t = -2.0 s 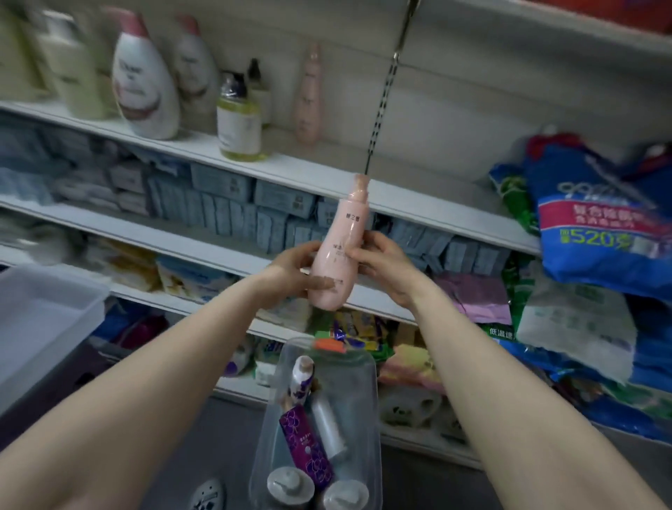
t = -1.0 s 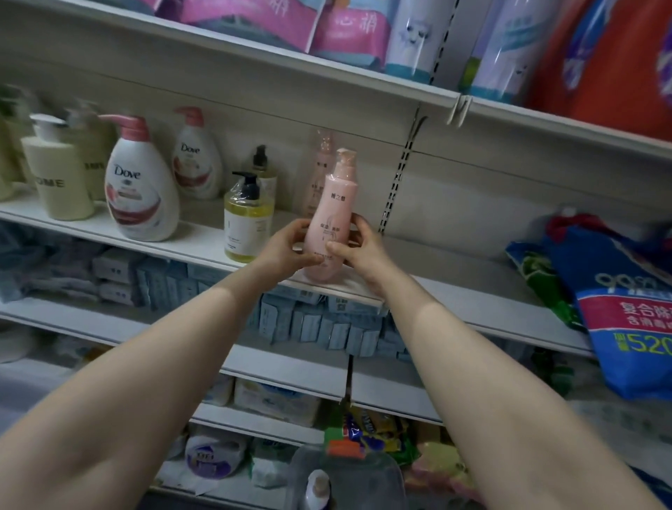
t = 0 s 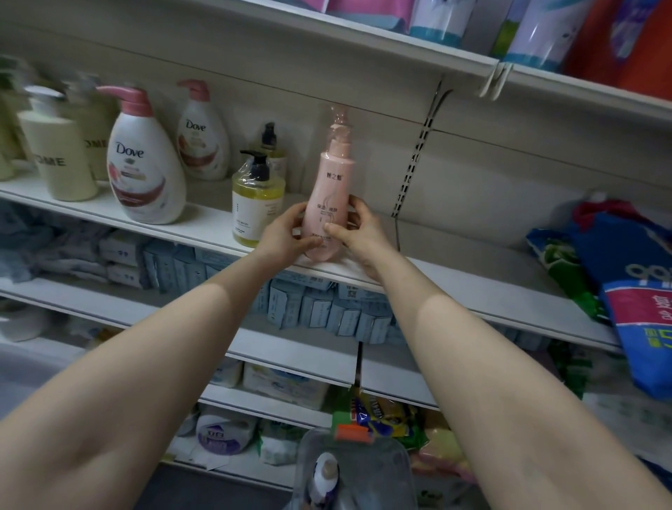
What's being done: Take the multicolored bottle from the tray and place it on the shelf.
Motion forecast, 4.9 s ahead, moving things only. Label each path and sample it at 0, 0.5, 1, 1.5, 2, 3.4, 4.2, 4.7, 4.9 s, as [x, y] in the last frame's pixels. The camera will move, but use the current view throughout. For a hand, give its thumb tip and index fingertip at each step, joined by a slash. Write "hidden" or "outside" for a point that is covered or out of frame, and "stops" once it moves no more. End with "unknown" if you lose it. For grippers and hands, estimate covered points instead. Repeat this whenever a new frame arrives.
Olay bottle with green leaf: outside outside outside outside outside outside outside outside [393, 493]
left hand: [323, 243]/[314, 208] [325, 268]/[303, 242] [372, 435]/[361, 413] outside outside outside outside outside/[382, 487] outside/[386, 456]
right hand: [325, 230]/[341, 199] [358, 275]/[370, 247] [390, 441]/[395, 409] outside/[373, 503] outside outside outside [415, 409]/[410, 432] [412, 414]/[406, 421]

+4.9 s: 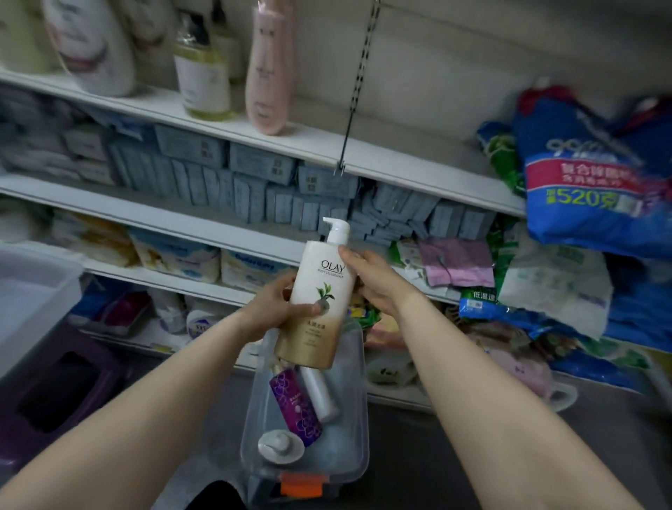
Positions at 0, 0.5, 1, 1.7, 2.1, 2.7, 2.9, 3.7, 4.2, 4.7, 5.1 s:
Olay bottle with green leaf: [317, 302] [338, 155] [347, 79] [347, 67] [343, 57] [341, 57] [353, 39] stops
Olay bottle with pink flower: [280, 447] [280, 447] [280, 447] [280, 447] [280, 447] [280, 447] [280, 447] [280, 447] [280, 442] [289, 431] [296, 419]
left hand: [324, 315]/[317, 284] [341, 162]/[322, 147] [341, 127]/[332, 101] [339, 111]/[316, 80] unknown
right hand: [338, 250]/[335, 260] [346, 155]/[345, 154] [351, 81]/[362, 78] [348, 95]/[356, 88] [342, 100]/[350, 97] [349, 106]/[354, 89] [357, 117]/[366, 94] [323, 331]/[335, 300] [286, 453]/[302, 414] [283, 448]/[290, 418] [294, 430]/[300, 402]

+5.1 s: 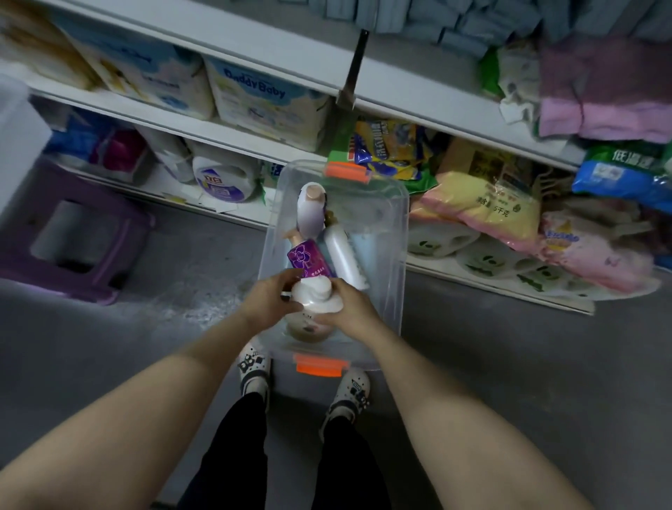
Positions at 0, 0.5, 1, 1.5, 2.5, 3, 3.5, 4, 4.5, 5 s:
Olay bottle with pink flower: [314, 305] [370, 289] [424, 114] hidden hidden hidden hidden hidden hidden hidden
magenta Lux pump bottle: [308, 261] [308, 261] [308, 261] [308, 261] [308, 261] [308, 261] [308, 261] [308, 261] [308, 261] [319, 277]
left hand: [298, 310]/[301, 276] [348, 317]/[342, 264] [376, 176]/[354, 118] outside unknown
right hand: [311, 318]/[320, 285] [368, 213]/[369, 198] outside outside outside outside outside [359, 207]/[363, 181] [347, 275]/[340, 260] [319, 262]/[311, 255]

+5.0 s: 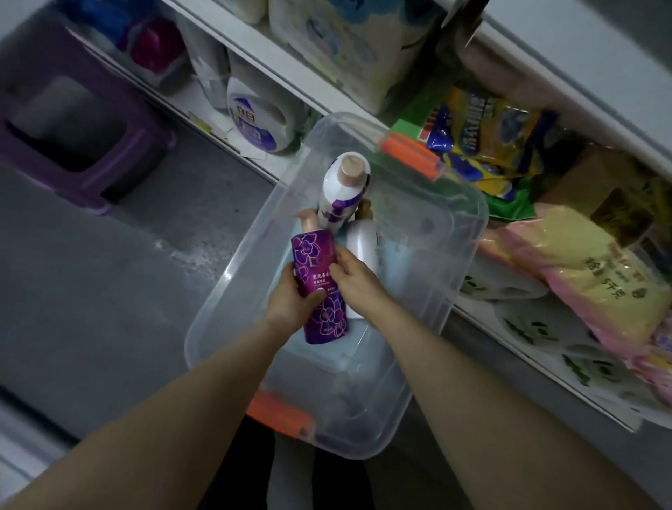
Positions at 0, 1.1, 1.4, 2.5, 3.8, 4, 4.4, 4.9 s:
magenta Lux pump bottle: [319, 284] [309, 307] [330, 307] hidden hidden hidden hidden hidden
left hand: [325, 295]/[304, 265] [320, 314]/[298, 289] [333, 320]/[322, 277] unknown
right hand: [327, 264]/[322, 250] [335, 287]/[336, 261] [338, 265]/[341, 259] unknown

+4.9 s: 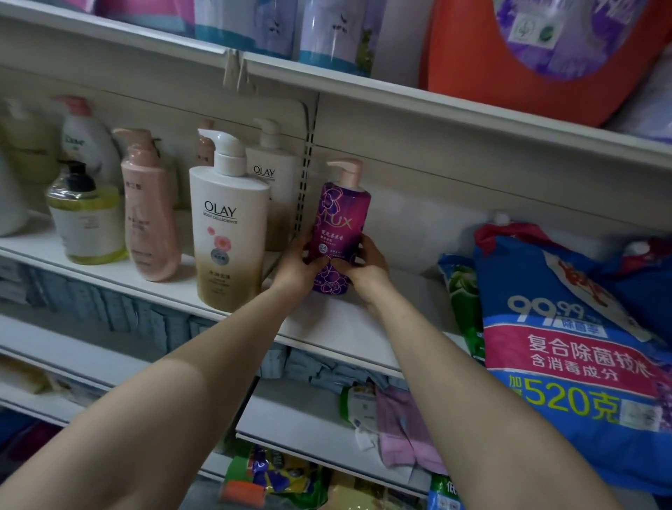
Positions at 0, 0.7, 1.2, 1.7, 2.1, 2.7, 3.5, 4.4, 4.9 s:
white and purple Lux bottle: outside outside outside outside outside outside outside [251, 505] [321, 332]
left hand: [328, 252]/[316, 225] [322, 260]/[319, 236] [286, 343]/[291, 316] outside/[190, 502] outside outside outside [231, 478]/[248, 469] [303, 429]/[310, 344]
right hand: [332, 259]/[348, 236] [334, 261]/[346, 244] [314, 347]/[320, 316] outside/[229, 500] outside outside outside [256, 493]/[268, 467] [321, 317]/[340, 298]

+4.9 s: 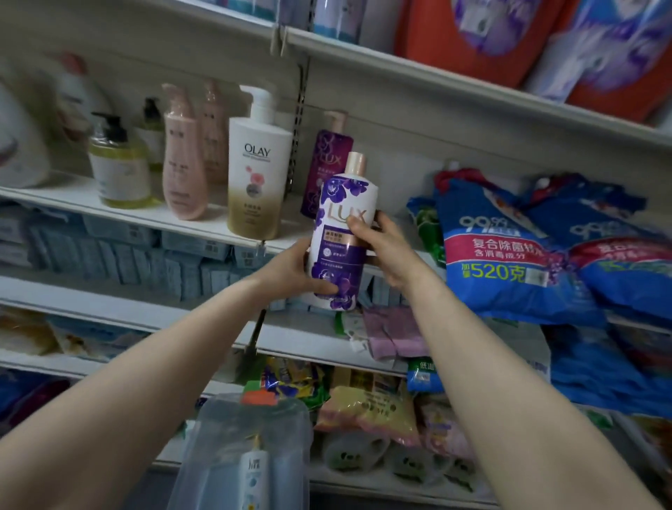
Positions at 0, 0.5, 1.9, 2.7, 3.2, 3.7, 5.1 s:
white and purple Lux bottle: [340, 238] [369, 203] [369, 211] stops
white bottle with gold pump: [254, 478] [254, 478] [254, 478] [253, 485] [254, 491] [251, 480] [445, 243]
left hand: [340, 292]/[333, 246] [368, 251]/[356, 208] [289, 366]/[288, 346] outside/[231, 502] [268, 507]/[246, 500] [261, 502]/[242, 482] [443, 273]/[428, 234]
right hand: [346, 220]/[352, 213] [375, 189]/[381, 178] [307, 356]/[309, 346] [255, 471]/[266, 467] [250, 454]/[259, 474] [250, 450]/[255, 461] [445, 212]/[448, 208]

